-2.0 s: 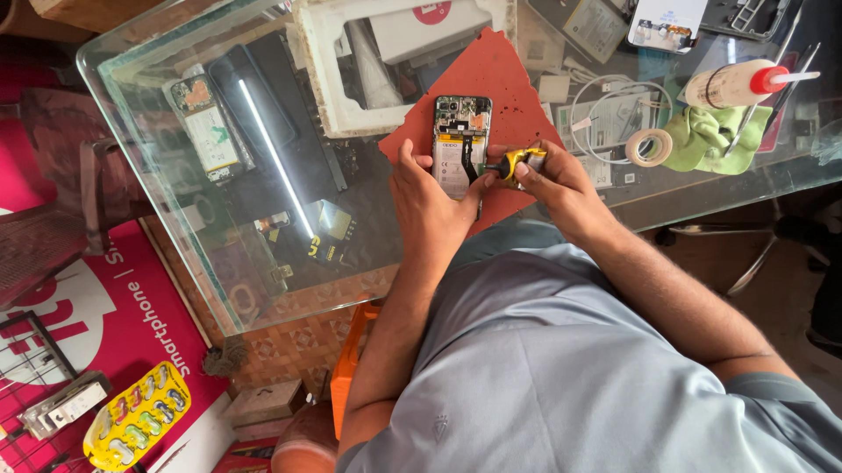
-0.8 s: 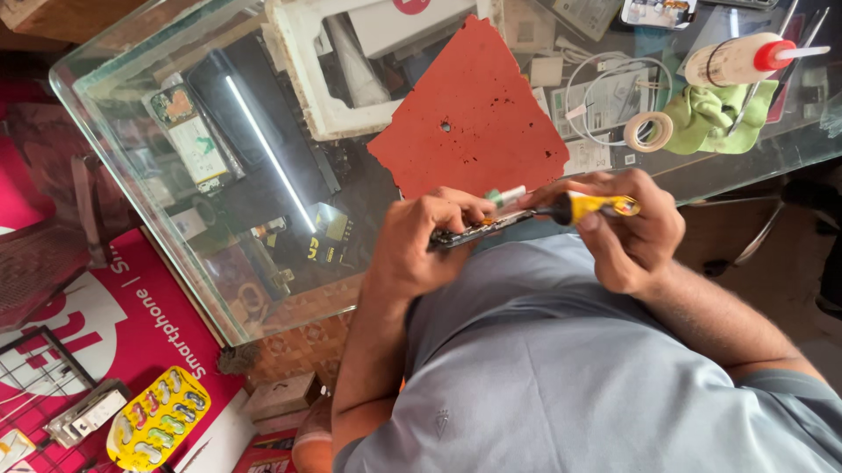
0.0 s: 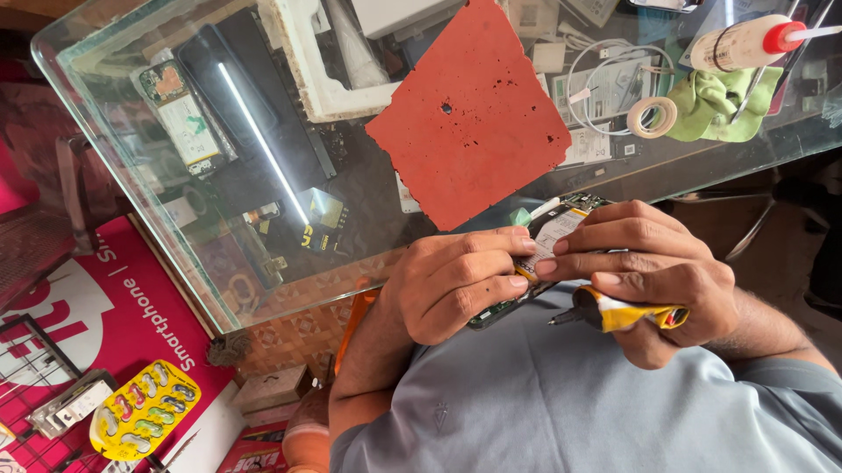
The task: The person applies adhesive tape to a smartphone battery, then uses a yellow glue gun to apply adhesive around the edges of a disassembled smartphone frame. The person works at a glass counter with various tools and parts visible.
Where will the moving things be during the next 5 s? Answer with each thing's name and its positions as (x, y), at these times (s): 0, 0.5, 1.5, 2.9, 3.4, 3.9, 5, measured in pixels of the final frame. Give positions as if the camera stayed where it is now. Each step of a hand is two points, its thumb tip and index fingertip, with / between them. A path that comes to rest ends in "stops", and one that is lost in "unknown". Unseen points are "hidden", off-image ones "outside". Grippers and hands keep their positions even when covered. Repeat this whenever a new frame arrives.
yellow glue tube with black nozzle: (626, 313) (621, 303) (612, 295) (659, 282) (567, 71) (559, 97) (559, 97)
left hand: (529, 277)/(516, 267) (531, 276)/(515, 268) (525, 272)/(512, 266) (523, 268)/(509, 265) (512, 263)/(487, 255) (501, 278)/(502, 272) (530, 278)/(520, 287)
right hand: (622, 291)/(602, 263) (601, 283)/(607, 259) (593, 273)/(598, 254) (642, 243)/(648, 225) (582, 82)/(572, 60) (560, 298)/(552, 244) (565, 289)/(555, 277)

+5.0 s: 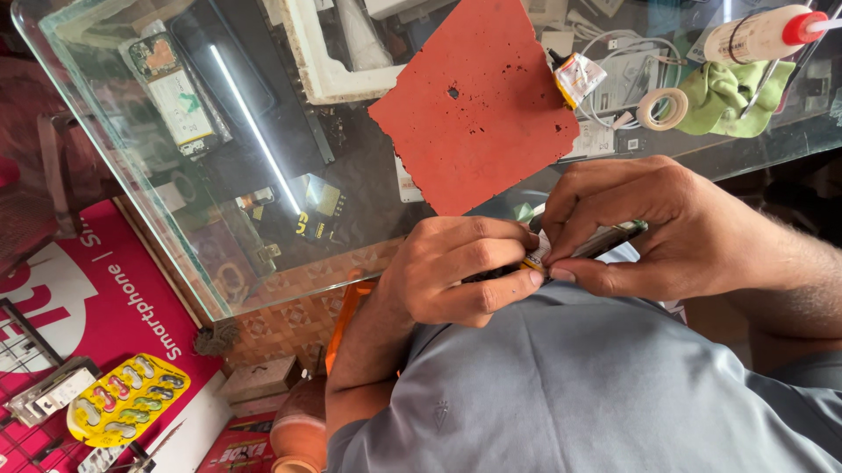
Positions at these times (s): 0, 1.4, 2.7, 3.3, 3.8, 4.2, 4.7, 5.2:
disassembled smartphone frame: (542, 256) (545, 254) (553, 280) (555, 259) (552, 259) (542, 266) (539, 228) (541, 220)
left hand: (538, 266)/(529, 275) (557, 273)/(536, 279) (532, 282)/(535, 278) (537, 277)/(545, 269) (537, 276)/(539, 274) (535, 282)/(529, 284) (512, 261)/(502, 234) (516, 257)/(506, 244)
right hand: (573, 279)/(563, 266) (581, 282)/(568, 265) (602, 286)/(577, 286) (582, 289)/(589, 271) (591, 273)/(576, 265) (553, 292)/(555, 276) (549, 245)/(560, 247) (546, 236)/(569, 242)

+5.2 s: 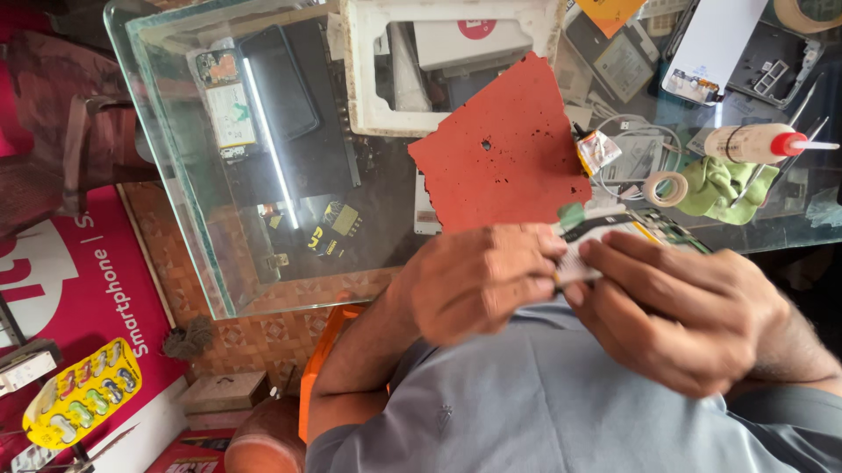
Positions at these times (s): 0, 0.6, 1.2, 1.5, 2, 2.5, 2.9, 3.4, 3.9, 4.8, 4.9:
disassembled smartphone frame: (576, 260) (647, 358) (587, 280) (585, 282) (580, 282) (575, 277) (569, 268) (508, 194) (479, 178) stops
yellow glue tube with black nozzle: (595, 151) (595, 151) (595, 151) (595, 151) (595, 151) (595, 151) (595, 151) (595, 151) (595, 151) (567, 137) (563, 135)
left hand: (549, 289)/(546, 275) (621, 386)/(600, 412) (559, 295)/(545, 296) (556, 295)/(547, 299) (567, 305)/(550, 306) (561, 296)/(549, 298) (543, 281)/(552, 280) (503, 189)/(486, 144) (474, 150)/(460, 128) (476, 135)/(473, 117) (475, 135)/(472, 116)
right hand: (576, 275)/(597, 283) (681, 422)/(662, 402) (579, 295)/(624, 279) (583, 294)/(618, 284) (583, 308)/(598, 295) (580, 301)/(589, 292) (575, 285)/(590, 262) (530, 208)/(530, 193) (610, 176)/(630, 149) (555, 135)/(559, 130) (555, 136)/(553, 129)

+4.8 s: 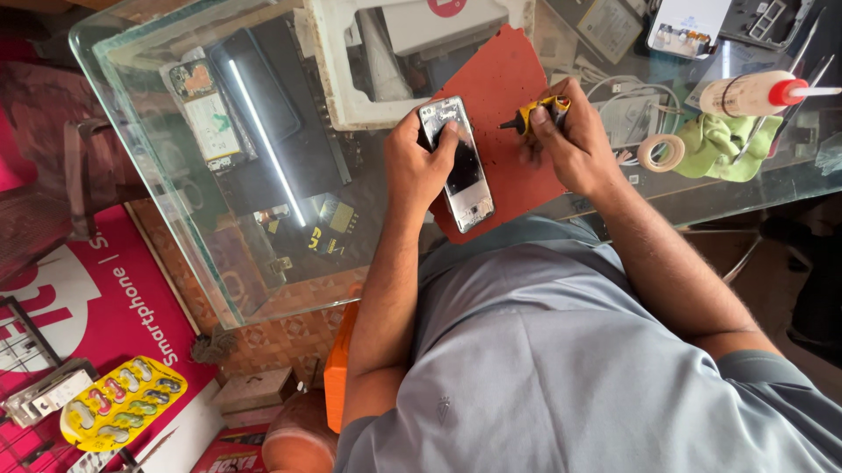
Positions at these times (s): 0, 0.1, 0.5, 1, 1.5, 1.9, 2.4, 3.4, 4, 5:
yellow glue tube with black nozzle: (541, 113) (537, 112) (529, 107) (490, 98) (480, 100) (477, 100) (477, 97) (479, 97) (481, 98) (490, 95)
left hand: (452, 122)/(446, 102) (450, 121)/(445, 102) (451, 121)/(444, 104) (451, 121)/(444, 104) (451, 121)/(447, 104) (451, 121)/(446, 104) (451, 121)/(446, 104) (451, 121)/(446, 104) (451, 121)/(447, 108) (447, 108)/(445, 80)
right hand: (532, 111)/(536, 106) (532, 113)/(529, 105) (525, 108)/(526, 103) (497, 102)/(494, 86) (499, 109)/(492, 96) (494, 104)/(490, 95) (495, 103)/(490, 94) (500, 102)/(491, 89) (502, 107)/(496, 93) (506, 104)/(504, 91)

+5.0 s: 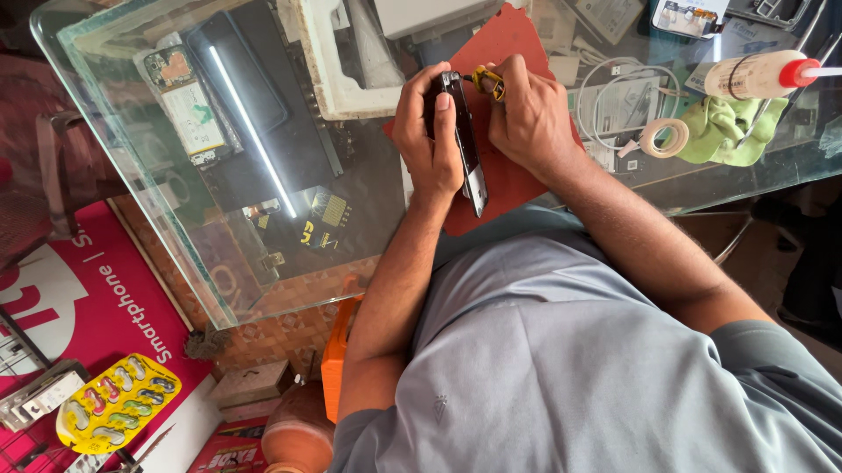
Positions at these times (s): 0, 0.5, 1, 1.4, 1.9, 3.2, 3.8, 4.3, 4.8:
yellow glue tube with black nozzle: (488, 81) (486, 80) (486, 84) (487, 90) (491, 98) (499, 121) (501, 133) (502, 143) (504, 152)
right hand: (504, 91)/(502, 77) (503, 89)/(501, 76) (502, 93)/(499, 79) (502, 94)/(500, 84) (504, 104)/(499, 87) (518, 130)/(508, 112) (521, 139)/(509, 124) (524, 149)/(513, 136) (529, 161)/(517, 147)

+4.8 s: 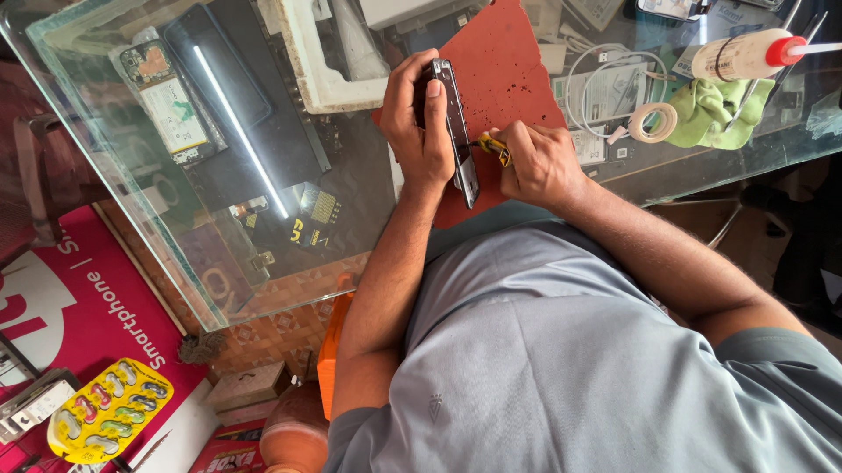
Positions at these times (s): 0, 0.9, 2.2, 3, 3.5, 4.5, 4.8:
disassembled smartphone frame: (457, 133) (457, 131) (457, 131) (443, 132) (440, 138) (449, 139) (450, 141)
yellow glue tube with black nozzle: (493, 146) (498, 162) (503, 183) (545, 141) (525, 113) (512, 108) (511, 111)
left hand: (433, 80)/(432, 50) (435, 81)/(433, 50) (436, 80)/(434, 49) (425, 97)/(420, 95) (441, 157)/(415, 140) (456, 168)/(440, 153) (458, 167)/(439, 148)
right hand: (519, 154)/(506, 140) (524, 168)/(508, 153) (524, 184)/(514, 177) (533, 143)/(532, 129) (531, 120)/(537, 110) (533, 125)/(528, 103) (532, 127)/(526, 106)

